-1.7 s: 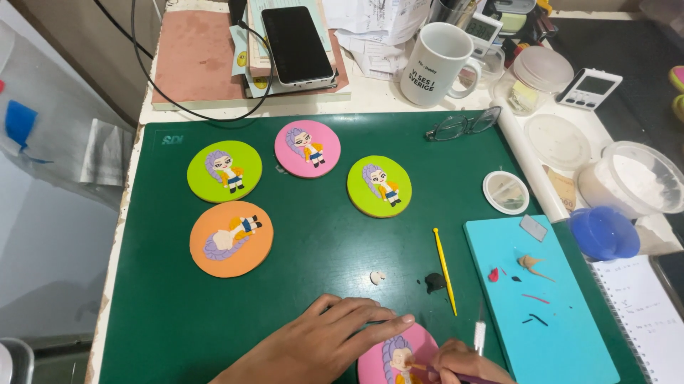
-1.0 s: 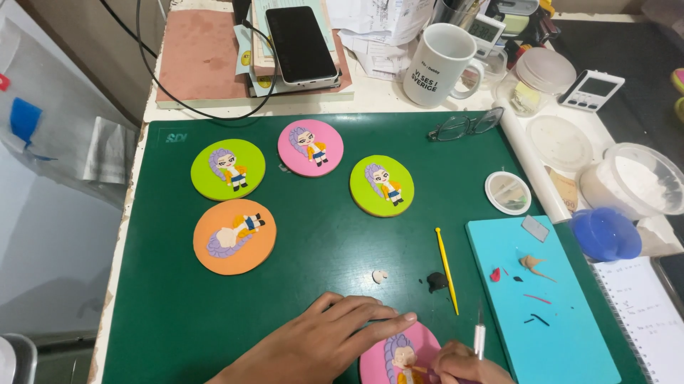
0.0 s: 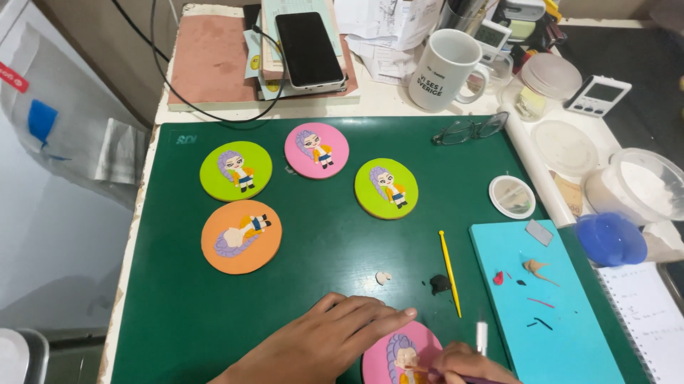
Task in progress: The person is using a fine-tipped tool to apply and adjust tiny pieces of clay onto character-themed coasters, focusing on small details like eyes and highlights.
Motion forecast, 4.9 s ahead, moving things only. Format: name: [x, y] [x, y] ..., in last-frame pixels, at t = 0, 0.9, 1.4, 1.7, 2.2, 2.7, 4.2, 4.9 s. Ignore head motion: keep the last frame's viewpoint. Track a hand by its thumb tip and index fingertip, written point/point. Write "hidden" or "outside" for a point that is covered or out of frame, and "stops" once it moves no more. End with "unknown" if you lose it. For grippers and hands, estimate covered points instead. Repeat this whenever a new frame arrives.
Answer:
silver craft knife: [481, 339] [499, 333] [428, 286] [421, 279] [436, 286] [437, 283] [438, 286] [437, 280]
thin purple paintbrush: [457, 377] [474, 281] [471, 302] stops
left hand: [374, 362]/[410, 315] [359, 294]/[367, 266] [373, 295]/[364, 285] [386, 296]/[373, 280] [387, 287]/[382, 286] [384, 283]/[384, 287] [382, 284]/[383, 288] [384, 286]/[382, 282]
right hand: [439, 372]/[440, 383] [468, 313]/[488, 323] [413, 290]/[406, 283] [400, 282]/[395, 283] [395, 288]/[390, 277] [392, 292]/[388, 278] [393, 286]/[390, 279] [399, 281]/[402, 282]

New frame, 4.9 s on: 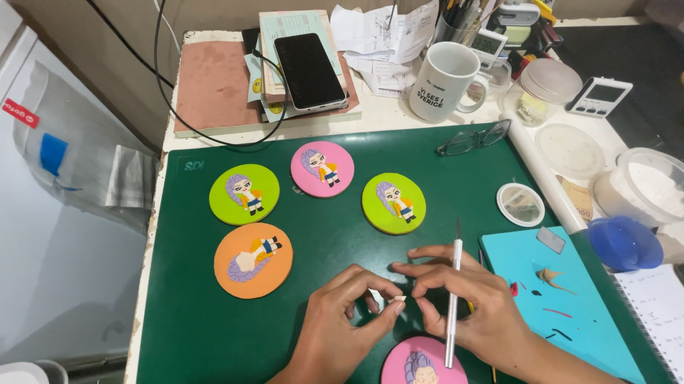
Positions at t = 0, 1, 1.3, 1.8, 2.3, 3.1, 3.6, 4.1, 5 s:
larger piece of white clay: [400, 299] [397, 305] [394, 304] [395, 304] [396, 304] [396, 303] [395, 301] [393, 301] [388, 288]
left hand: [399, 304]/[397, 301] [398, 310]/[392, 309] [396, 308]/[391, 306] [395, 309]/[391, 307] [395, 310]/[392, 308] [395, 308]/[392, 309] [396, 307]/[391, 307] [394, 306]/[391, 306] [388, 292]/[382, 293]
right hand: [414, 298]/[417, 300] [409, 303]/[408, 301] [407, 308]/[408, 301] [407, 312]/[407, 306] [412, 307]/[416, 308] [410, 307]/[407, 297] stops

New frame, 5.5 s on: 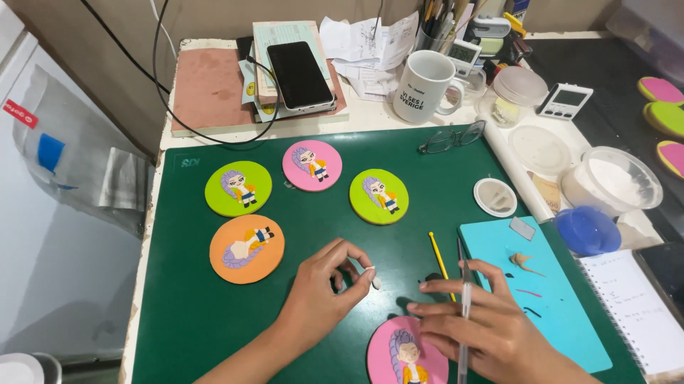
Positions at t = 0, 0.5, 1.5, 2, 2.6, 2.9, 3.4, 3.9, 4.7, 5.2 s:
silver craft knife: [465, 318] [452, 344] [452, 341] [451, 340] [451, 341] [464, 341] [566, 331] [621, 335] [572, 345] [584, 329]
larger piece of white clay: [370, 268] [372, 270] [373, 271] [373, 272] [372, 272] [379, 275] [383, 282] [377, 280] stops
left hand: [372, 273]/[366, 276] [374, 277]/[368, 279] [373, 276]/[367, 278] [373, 277]/[367, 279] [373, 277]/[367, 279] [377, 279]/[379, 277] [386, 284]/[381, 283] [387, 288]/[394, 260] stops
right hand: [424, 334]/[422, 330] [415, 364]/[402, 353] [412, 359]/[409, 355] [422, 359]/[407, 354] [419, 360]/[405, 357] [432, 347]/[417, 351] [554, 317]/[516, 321] [595, 308]/[573, 320] [539, 320]/[529, 316] [566, 309]/[548, 302]

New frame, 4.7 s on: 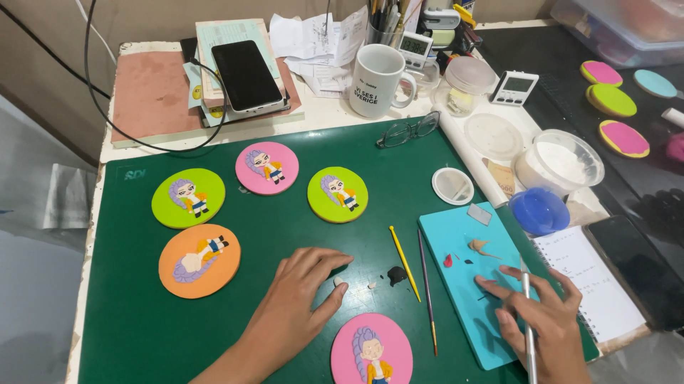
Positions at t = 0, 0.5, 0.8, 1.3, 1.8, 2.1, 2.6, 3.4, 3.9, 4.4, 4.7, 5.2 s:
silver craft knife: [528, 325] [537, 309] [527, 311] [515, 332] [508, 331] [511, 334] [516, 327] [515, 328] [515, 329] [510, 317] [501, 307] [432, 350]
tiny red clay sliver: [473, 274] [473, 274] [473, 274] [473, 274] [473, 274] [473, 274] hidden hidden hidden [466, 283] [464, 281] [389, 355]
right hand: [497, 304]/[489, 301] [519, 291]/[504, 285] [513, 288]/[504, 278] [487, 305]/[492, 307] [484, 307]/[489, 309] [489, 306]/[493, 310] [496, 299]/[488, 322] [488, 302]/[486, 322] [488, 303]/[475, 318] [477, 290]/[503, 301] [476, 289]/[495, 299] [391, 343]/[428, 375]

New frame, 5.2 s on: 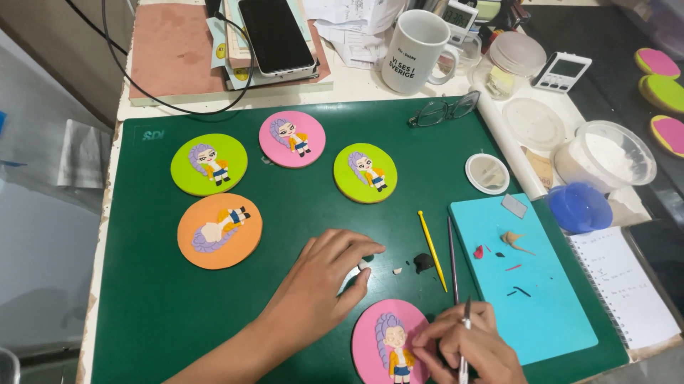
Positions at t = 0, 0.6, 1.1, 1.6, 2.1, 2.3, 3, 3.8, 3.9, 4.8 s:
silver craft knife: [465, 346] [456, 347] [454, 366] [427, 372] [421, 367] [421, 367] [427, 369] stops
tiny red clay sliver: [414, 346] [397, 339] stops
left hand: [365, 272]/[381, 254] [373, 297]/[388, 282] [394, 347]/[375, 345] [386, 336]/[379, 333] [384, 331]/[379, 335] [384, 333]/[381, 335] [390, 336]/[378, 336] [388, 333]/[379, 339] [388, 332]/[379, 338] [390, 337]/[385, 346]
right hand: [419, 334]/[461, 372] [411, 327]/[432, 374] [450, 379]/[449, 354] [430, 378]/[427, 373] [420, 373]/[423, 366] [423, 374]/[424, 367] [421, 373]/[423, 367] [429, 369]/[425, 368] stops

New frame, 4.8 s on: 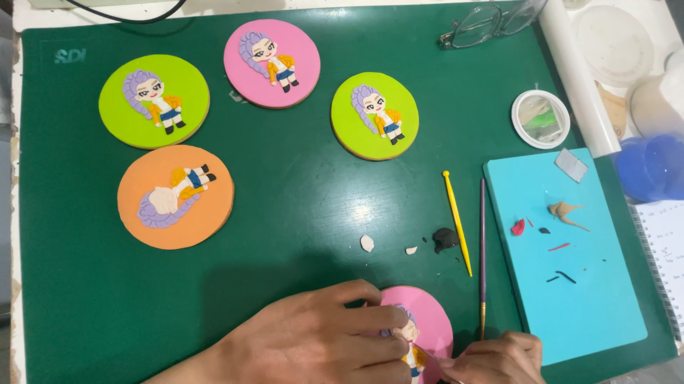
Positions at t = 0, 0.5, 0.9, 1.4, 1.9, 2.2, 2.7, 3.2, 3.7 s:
left hand: [401, 361]/[394, 368] [399, 350]/[403, 349] [395, 316]/[399, 325] [398, 316]/[396, 324] [403, 322]/[395, 328] [409, 329]/[395, 332] [409, 365]/[404, 363] [410, 368]/[410, 364] [410, 371]/[402, 366]

